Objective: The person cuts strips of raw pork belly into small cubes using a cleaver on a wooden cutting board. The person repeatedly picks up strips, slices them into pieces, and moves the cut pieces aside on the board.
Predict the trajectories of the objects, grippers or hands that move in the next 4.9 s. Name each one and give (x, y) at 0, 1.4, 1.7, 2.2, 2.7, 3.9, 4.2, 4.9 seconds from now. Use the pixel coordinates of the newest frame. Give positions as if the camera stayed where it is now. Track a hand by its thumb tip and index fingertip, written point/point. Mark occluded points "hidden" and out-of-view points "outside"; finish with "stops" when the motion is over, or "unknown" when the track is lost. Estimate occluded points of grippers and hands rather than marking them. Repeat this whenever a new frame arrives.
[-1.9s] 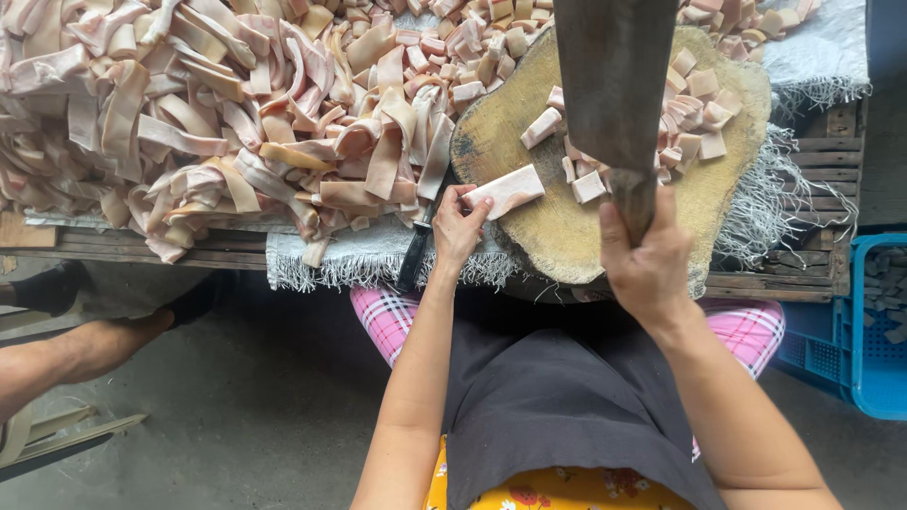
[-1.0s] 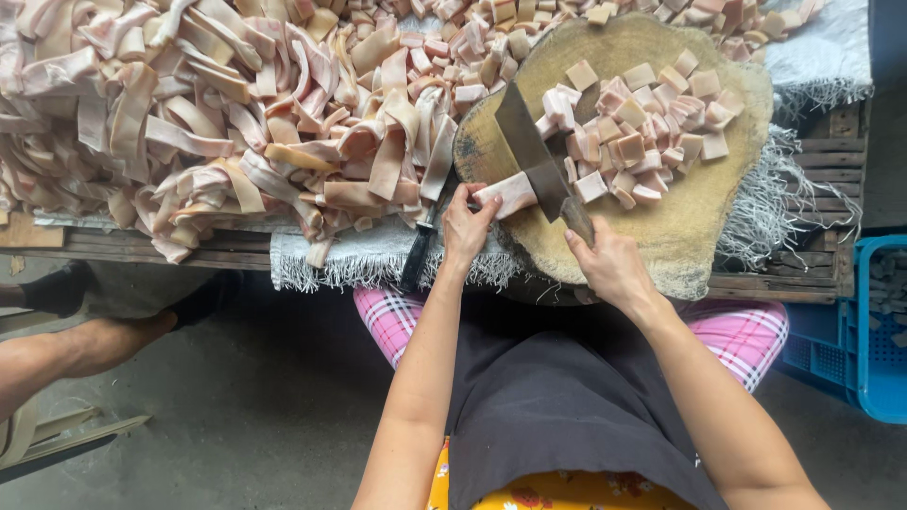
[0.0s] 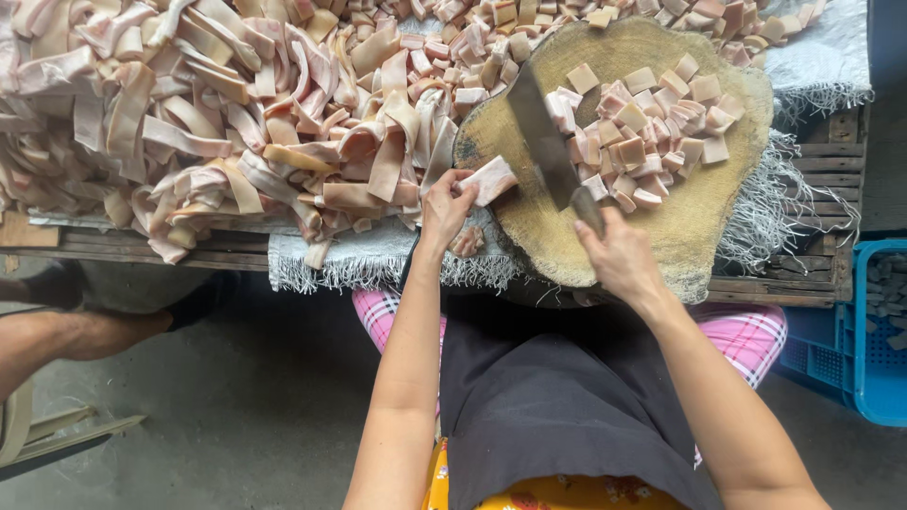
cleaver with wooden handle: (547, 144) (588, 97) (521, 175) (605, 105) (505, 151) (752, 44) outside (691, 110)
short wide pork strip: (488, 181) (521, 185) (518, 194) (510, 192) (510, 196) hidden hidden hidden
heap of pork cubes: (646, 133) (646, 133) (646, 133) (646, 133) (646, 133) outside hidden hidden
small clump of pork pieces: hidden hidden hidden hidden hidden (590, 109) (590, 109) (589, 130)
left hand: (475, 185)/(470, 172) (505, 184)/(500, 175) (503, 183)/(495, 178) (470, 177)/(459, 163) (507, 186)/(501, 180) (693, 42)/outside unknown
right hand: (581, 219)/(596, 216) (603, 215)/(620, 198) (554, 248)/(577, 240) (600, 227)/(623, 214) (537, 230)/(559, 218) (692, 140)/(704, 146) (722, 90)/(725, 95) (697, 216)/(712, 200)

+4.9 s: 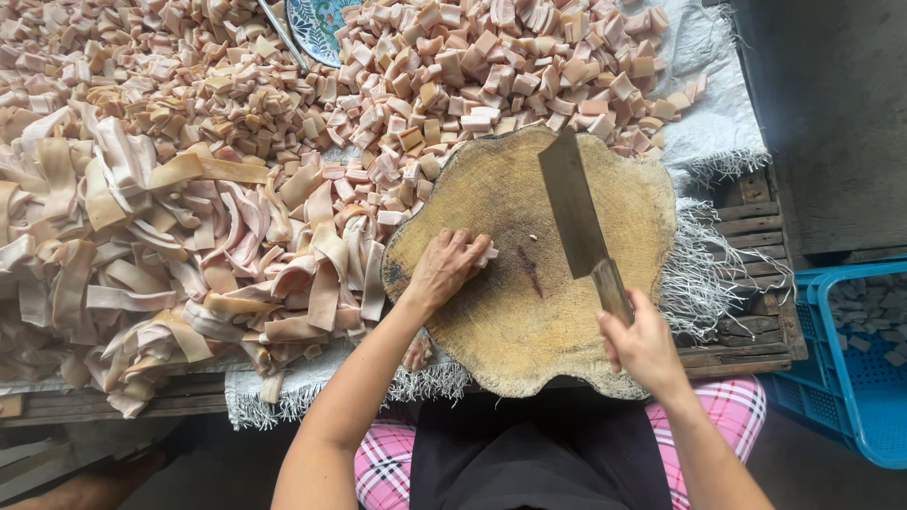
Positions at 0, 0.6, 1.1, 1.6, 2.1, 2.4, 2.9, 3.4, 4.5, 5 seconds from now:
cleaver with wooden handle: (577, 215) (561, 246) (593, 229) (533, 267) (523, 264) (525, 268) (482, 229) (474, 235) (463, 257) (450, 302)
short pale pork strip: hidden hidden hidden (332, 251) (488, 300) (496, 301) (452, 300) (456, 301) (445, 303) hidden
left hand: (480, 261)/(486, 234) (488, 38)/(433, 13) (299, 264)/(299, 257) (351, 254)/(349, 247) (447, 304)/(438, 285) (466, 294)/(461, 290) (428, 308)/(425, 301) (438, 307)/(436, 299) (424, 297)/(424, 291) (382, 292)/(366, 285)
right hand: (602, 313)/(617, 292) (582, 337)/(598, 313) (611, 311)/(627, 312) (556, 348)/(577, 336) (549, 343)/(569, 332) (551, 348)/(570, 337) (509, 340)/(524, 327) (511, 339)/(528, 325) (499, 344)/(515, 337) (501, 374)/(519, 362)

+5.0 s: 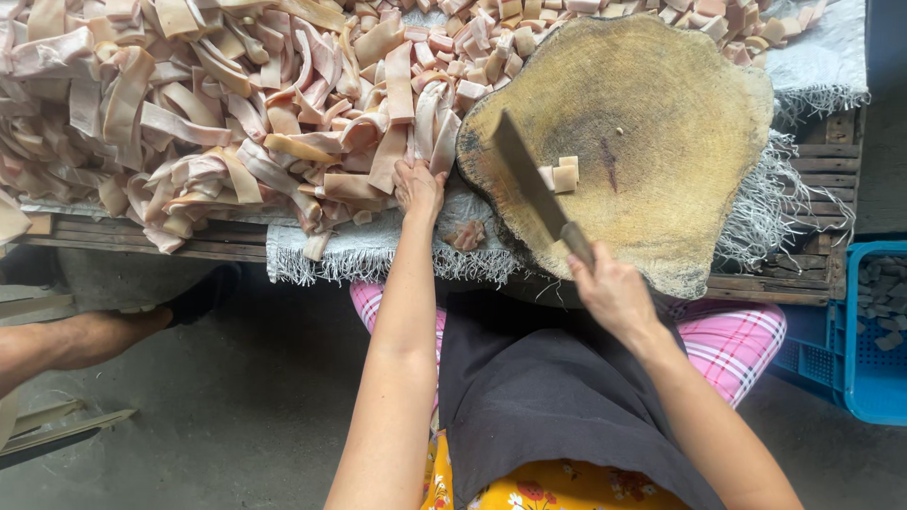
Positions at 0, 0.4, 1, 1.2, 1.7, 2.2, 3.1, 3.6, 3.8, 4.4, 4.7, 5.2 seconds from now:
cleaver with wooden handle: (533, 181) (616, 157) (606, 91) (571, 88) (601, 90) (590, 95) (535, 157) (525, 177) (570, 176) (623, 158) (612, 151) (601, 155)
narrow pale pork strip: (444, 144) (449, 156) (530, 174) (537, 172) (537, 179) (537, 184) (527, 191) hidden hidden hidden hidden hidden
long pink pork strip: (398, 82) (398, 82) (398, 82) (398, 82) (398, 82) (398, 82) (398, 82) (398, 82) (410, 78) (405, 81) (560, 184) (542, 193)
left hand: (443, 176)/(427, 167) (450, 150)/(450, 145) (496, 185)/(491, 177) (498, 185)/(493, 177) (509, 187)/(505, 181) (515, 188)/(512, 178) (513, 187)/(507, 178) (399, 148)/(390, 138) (407, 116)/(388, 110) (410, 99)/(408, 89) (507, 196)/(530, 187) (501, 222)/(508, 192)
right hand: (574, 259)/(590, 253) (626, 237)/(643, 243) (624, 210)/(640, 204) (593, 205)/(611, 200) (604, 205)/(616, 206) (605, 210)/(619, 209) (567, 236)/(587, 235) (571, 260)/(587, 250) (606, 258)/(624, 256) (632, 244)/(654, 243) (622, 240)/(645, 238) (619, 237)/(637, 232)

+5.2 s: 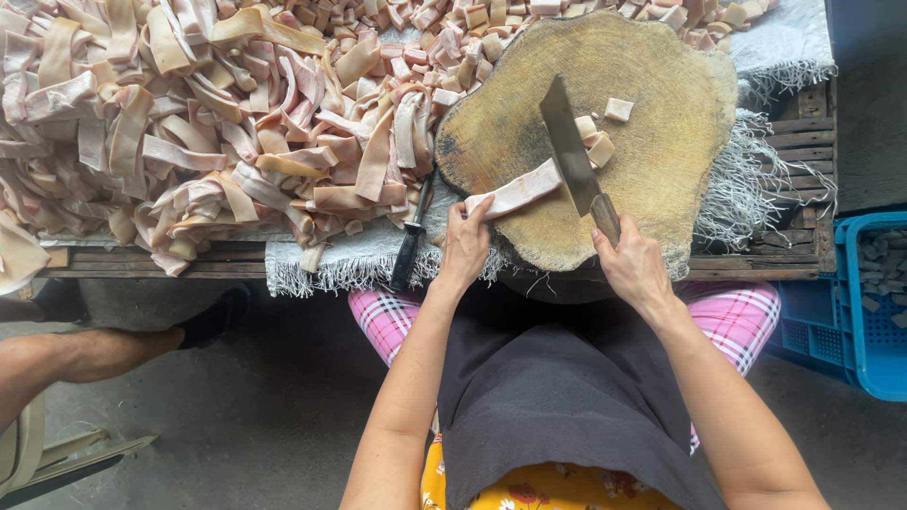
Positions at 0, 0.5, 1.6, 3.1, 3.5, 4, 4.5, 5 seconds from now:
cleaver with wooden handle: (571, 150) (546, 153) (541, 101) (637, 169) (624, 170) (564, 89) (540, 144) (505, 158)
long pink pork strip: (516, 191) (510, 202) (516, 195) (514, 163) (521, 167) (524, 188) (513, 197) (505, 200)
left hand: (483, 223)/(488, 193) (483, 208)/(472, 200) (497, 201)/(489, 196) (528, 203)/(532, 207) (508, 162)/(496, 149) (502, 196)/(492, 191) (502, 197)/(500, 189) (501, 196)/(496, 184)
right hand: (595, 229)/(614, 223) (576, 224)/(600, 221) (572, 220)/(593, 209) (636, 261)/(655, 258) (628, 261)/(651, 256) (584, 217)/(602, 215) (573, 230)/(590, 226) (539, 241)/(562, 233)

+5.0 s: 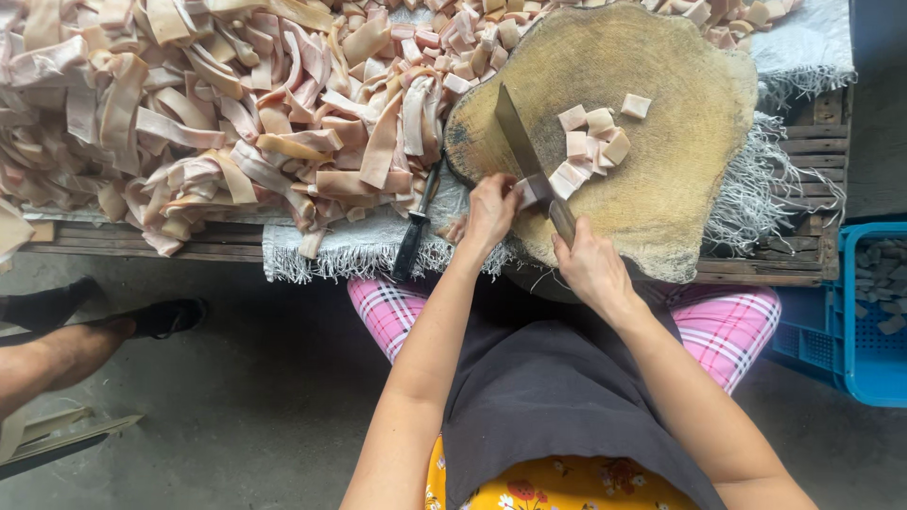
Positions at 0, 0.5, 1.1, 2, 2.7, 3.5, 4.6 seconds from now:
cleaver with wooden handle: (524, 150) (531, 125) (606, 163) (614, 156) (584, 155) (586, 108) (599, 79)
long tan-skinned pork strip: (380, 144) (380, 144) (395, 135) (541, 181) (507, 204) (511, 192) (500, 181)
left hand: (516, 188)/(511, 176) (409, 180)/(398, 166) (393, 151)/(399, 151) (502, 210)/(489, 198) (461, 208)/(466, 207) (468, 207)/(469, 203) (461, 188)/(460, 183)
right hand: (554, 236)/(577, 230) (571, 236)/(587, 225) (622, 244)/(646, 244) (622, 243)/(642, 247) (614, 237)/(632, 235) (603, 200)/(614, 200) (601, 190)/(620, 188)

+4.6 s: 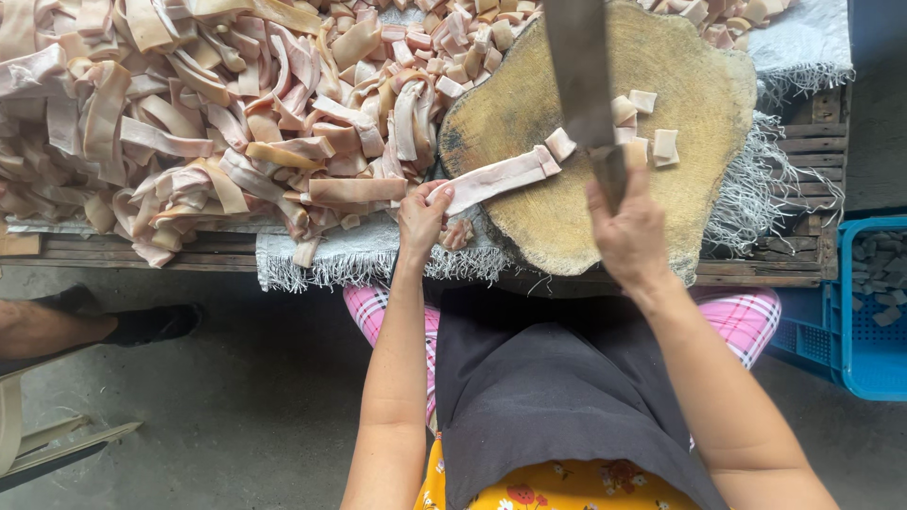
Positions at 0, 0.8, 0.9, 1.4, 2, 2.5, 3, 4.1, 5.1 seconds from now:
cleaver with wooden handle: (582, 78) (526, 90) (520, 76) (566, 116) (576, 92) (540, 123) (522, 136) (522, 105) (526, 132)
long tan-skinned pork strip: (489, 181) (489, 175) (488, 178) (497, 167) (491, 172) (493, 172) (502, 173) (516, 167) (509, 176)
left hand: (450, 190)/(448, 185) (457, 200)/(457, 195) (457, 201)/(458, 196) (459, 174)/(455, 171) (462, 181)/(457, 174) (470, 178)/(464, 173) (479, 175)/(471, 169) (496, 167)/(491, 163) (497, 174)/(492, 159)
right hand: (588, 189)/(608, 186) (554, 173)/(576, 169) (548, 157)/(570, 153) (594, 204)/(611, 195) (598, 187)/(612, 189) (571, 204)/(590, 202) (556, 208)/(578, 199) (559, 206)/(580, 200) (561, 208)/(572, 209)

